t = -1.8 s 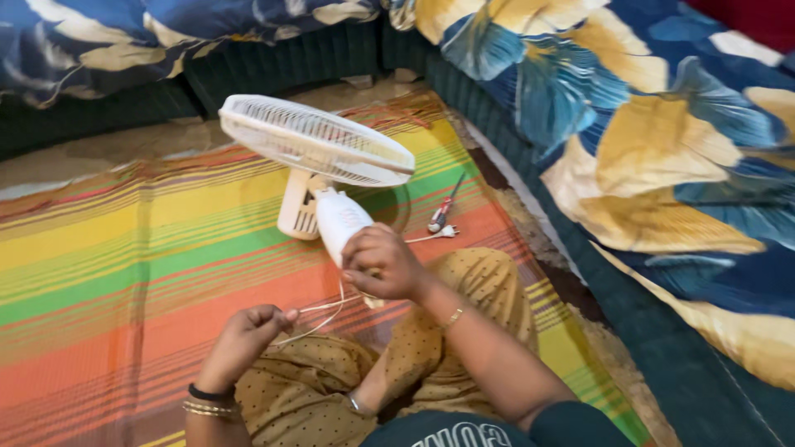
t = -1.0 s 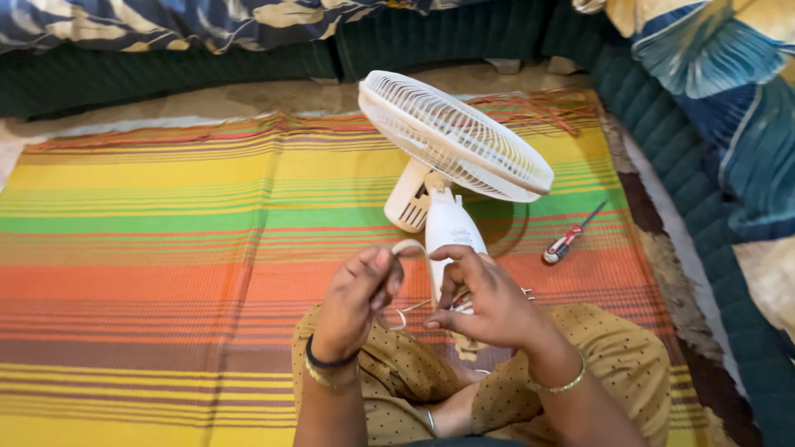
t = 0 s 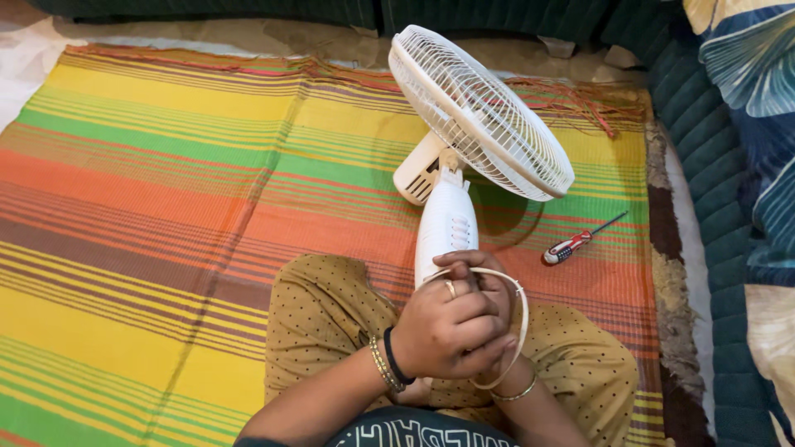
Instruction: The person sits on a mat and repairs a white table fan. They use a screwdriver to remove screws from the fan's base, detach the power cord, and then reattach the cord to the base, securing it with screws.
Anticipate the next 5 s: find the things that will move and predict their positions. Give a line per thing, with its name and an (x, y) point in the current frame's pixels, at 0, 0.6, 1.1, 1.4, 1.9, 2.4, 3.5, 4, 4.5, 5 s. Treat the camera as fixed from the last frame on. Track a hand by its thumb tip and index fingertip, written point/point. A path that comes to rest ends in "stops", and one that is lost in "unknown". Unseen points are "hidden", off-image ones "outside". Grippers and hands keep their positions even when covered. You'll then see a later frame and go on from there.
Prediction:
white table fan: (460, 159) (448, 163) (443, 147) (442, 147) (444, 161) (452, 158) (448, 164) (451, 164) (447, 164) (453, 162)
white power cord with plug: (515, 298) (521, 300) (481, 271) (451, 266) (425, 354) (437, 355) (378, 312) (350, 315) (396, 297) (386, 277)
left hand: (510, 344)/(494, 330) (462, 304)/(454, 263) (417, 245)/(405, 205) (406, 244)/(391, 200) (447, 295)/(389, 213) (430, 325)/(375, 262) (373, 289)/(391, 296) (328, 273)/(373, 283) (361, 243)/(430, 251) (367, 249)/(414, 257)
right hand: (464, 273)/(451, 261) (502, 243)/(492, 242) (502, 248)/(464, 240) (456, 279)/(438, 296) (411, 307)/(404, 286) (413, 282)/(407, 268) (395, 313)/(403, 279) (400, 317)/(407, 288) (419, 361)/(420, 277) (402, 319)/(399, 291)

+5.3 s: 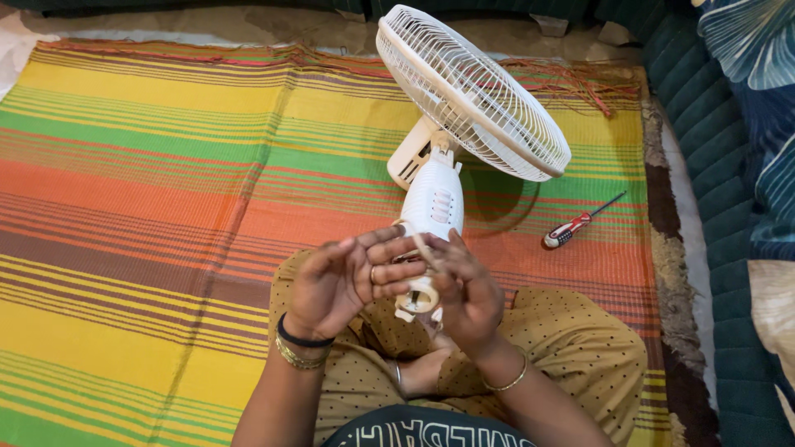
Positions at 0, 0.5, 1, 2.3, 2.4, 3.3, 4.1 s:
white power cord with plug: (420, 248) (475, 245) (456, 259) (420, 229) (424, 228) (410, 246) (346, 237)
left hand: (348, 238)/(403, 228) (421, 321)/(402, 289) (442, 285)/(395, 228) (430, 280)/(434, 258) (429, 280)/(433, 266) (389, 285)/(390, 287) (307, 228)/(336, 193)
right hand: (440, 274)/(439, 260) (504, 221)/(487, 220) (514, 284)/(501, 282) (425, 254)/(417, 237) (423, 255)/(420, 231) (399, 304)/(416, 271) (397, 307)/(419, 276)

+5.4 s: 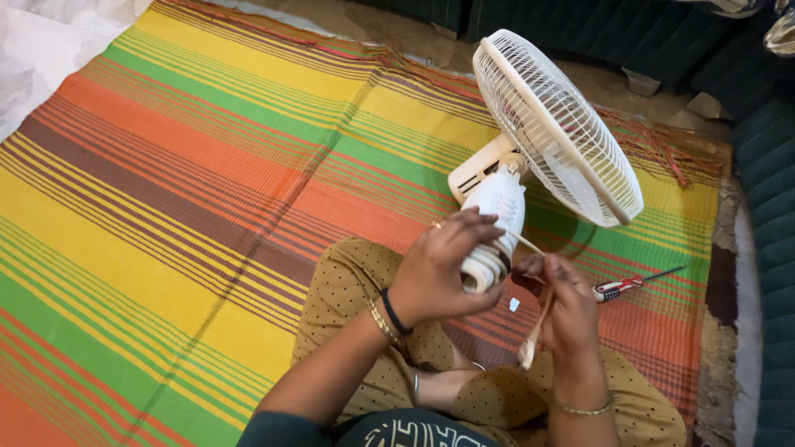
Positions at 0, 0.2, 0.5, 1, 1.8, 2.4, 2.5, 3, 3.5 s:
white table fan: (519, 164) (518, 158) (512, 162) (518, 166) (511, 170) (511, 175) (513, 176) (519, 188) (521, 200)
white power cord with plug: (528, 251) (497, 237) (482, 242) (487, 248) (462, 261) (474, 266) (481, 278) (496, 311) (538, 306)
left hand: (502, 288)/(500, 231) (500, 260)/(495, 201) (505, 276)/(456, 193) (476, 308)/(460, 247) (422, 294)/(440, 257) (454, 262)/(454, 204) (442, 261)/(453, 209) (495, 286)/(499, 258) (545, 329)/(538, 258)
right hand: (556, 259)/(535, 266) (517, 257)/(495, 263) (485, 281)/(466, 278) (489, 280)/(480, 275) (457, 306)/(491, 270) (469, 321)/(497, 277) (505, 324)/(522, 274) (524, 290)/(543, 242) (586, 262)/(551, 249)

